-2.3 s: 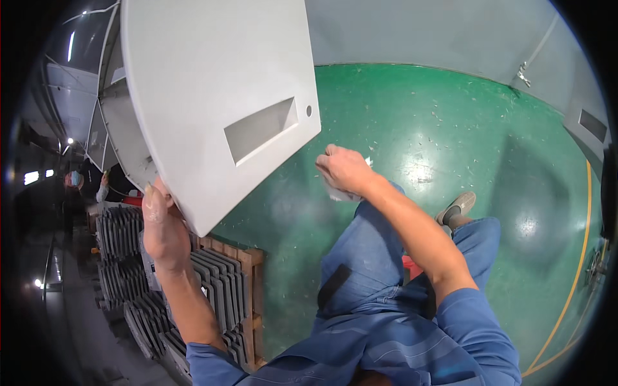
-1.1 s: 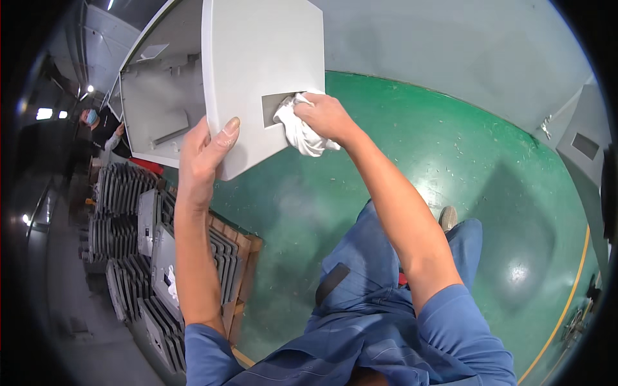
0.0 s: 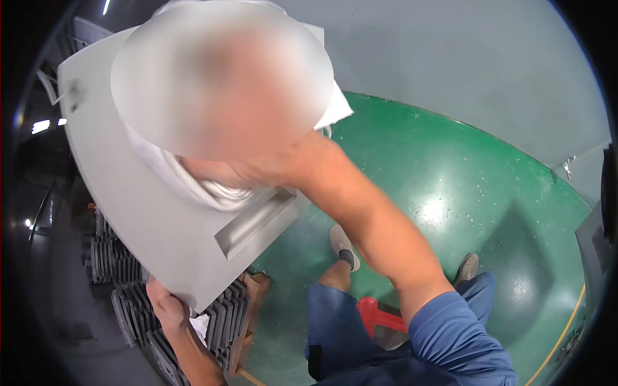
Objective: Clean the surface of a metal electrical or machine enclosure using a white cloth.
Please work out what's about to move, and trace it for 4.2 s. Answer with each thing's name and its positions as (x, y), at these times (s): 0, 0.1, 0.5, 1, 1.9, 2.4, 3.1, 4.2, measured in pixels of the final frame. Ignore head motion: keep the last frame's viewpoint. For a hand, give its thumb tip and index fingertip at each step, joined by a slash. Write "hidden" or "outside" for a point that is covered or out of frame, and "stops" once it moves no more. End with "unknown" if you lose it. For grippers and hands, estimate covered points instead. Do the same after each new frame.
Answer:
white cloth: (179, 125) (191, 70) (273, 114) (355, 278) (417, 351) (430, 352) (416, 373) (421, 370)
light grey metal enclosure: (174, 179) (168, 168) (188, 126) (156, 187) (167, 365) stops
left hand: (158, 282)/(179, 270) (164, 282)/(180, 259) (151, 208)/(167, 190) (170, 137)/(176, 132) (399, 334)/(435, 332) (405, 342)/(422, 324) (408, 378)/(427, 366) (415, 349)/(427, 340)
right hand: (183, 148)/(198, 104) (202, 67)/(209, 38) (277, 105)/(287, 101) (354, 257)/(338, 252) (436, 357)/(432, 340) (443, 373)/(467, 340) (439, 369)/(425, 350) outside/(427, 368)

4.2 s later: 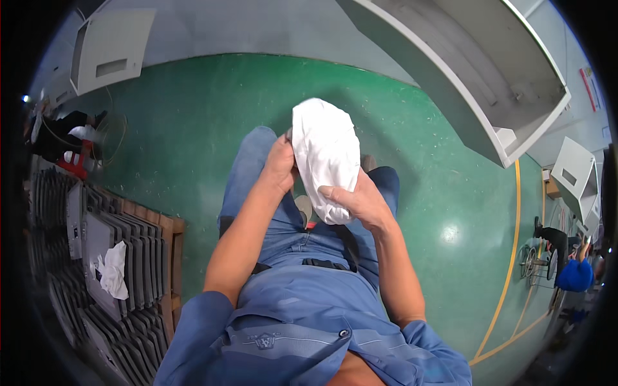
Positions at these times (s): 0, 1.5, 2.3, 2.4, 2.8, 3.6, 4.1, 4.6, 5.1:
white cloth: (324, 157) (305, 148) (316, 156) (317, 156) (313, 174) (316, 194) (323, 190) stops
light grey metal enclosure: (464, 68) (464, 68) (464, 68) (464, 68) (464, 68) (395, 38) (376, 27) (333, 16) (300, 25)
left hand: (306, 132)/(316, 126) (279, 132)/(288, 123) (306, 159)/(300, 147) (307, 165)/(300, 154) (287, 147)/(292, 152) (316, 88)/(311, 55) (392, 103)/(373, 78) (310, 58)/(304, 53) outside/(213, 10)
right hand: (325, 191)/(330, 156) (342, 165)/(347, 156) (309, 162)/(304, 157) (296, 179)/(295, 163) (318, 184)/(313, 168) (321, 197)/(318, 183) (326, 189)/(324, 178) (327, 186)/(323, 177) (343, 169)/(327, 170)

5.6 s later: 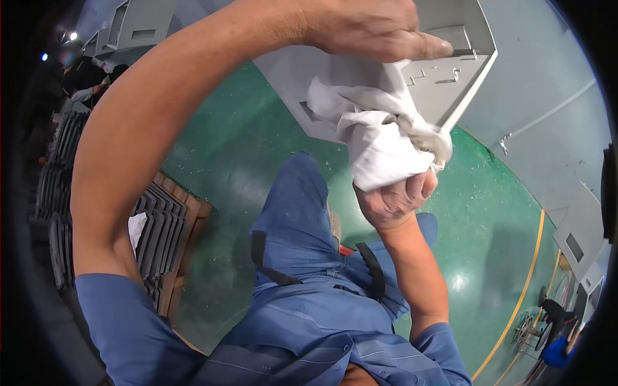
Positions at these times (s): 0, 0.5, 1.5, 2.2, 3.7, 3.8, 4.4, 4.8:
white cloth: (384, 137) (337, 128) (385, 180) (301, 165) (362, 152) (358, 153) (386, 138) (252, 74)
light grey metal enclosure: (386, 68) (393, 88) (430, 104) (373, 96) (347, 62) (344, 63) (289, 43) (256, 28)
left hand: (445, 49)/(357, 41) (445, 58)/(400, 48) (473, 51)/(447, 43) (457, 45)/(410, 32) (368, 8)/(358, 3) (372, 8)/(361, 3) outside/(296, 1) (267, 3)/outside
right hand: (365, 162)/(367, 139) (332, 149)/(328, 125) (391, 205)/(401, 185) (313, 162)/(320, 160) (320, 163)/(321, 157) (317, 168)/(318, 162) (362, 150)/(362, 148) (242, 133)/(240, 115)

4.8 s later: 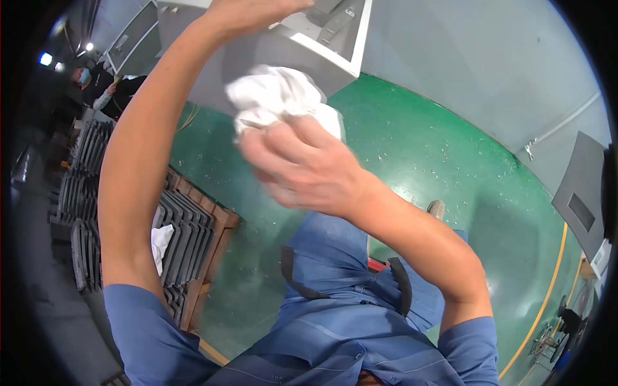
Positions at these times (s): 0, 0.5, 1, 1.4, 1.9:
white cloth: (280, 101) (393, 175) (436, 182) (412, 217) (357, 214)
light grey metal enclosure: (280, 46) (250, 49) (282, 16) stops
left hand: (290, 16)/(286, 9) (254, 14)/(219, 35) (396, 97)/(379, 91) (405, 165)/(432, 184) (367, 202)/(375, 174)
right hand: (273, 165)/(270, 148) (404, 163)/(395, 155) (462, 182)/(463, 171) (442, 227)/(444, 219) (374, 244)/(375, 196)

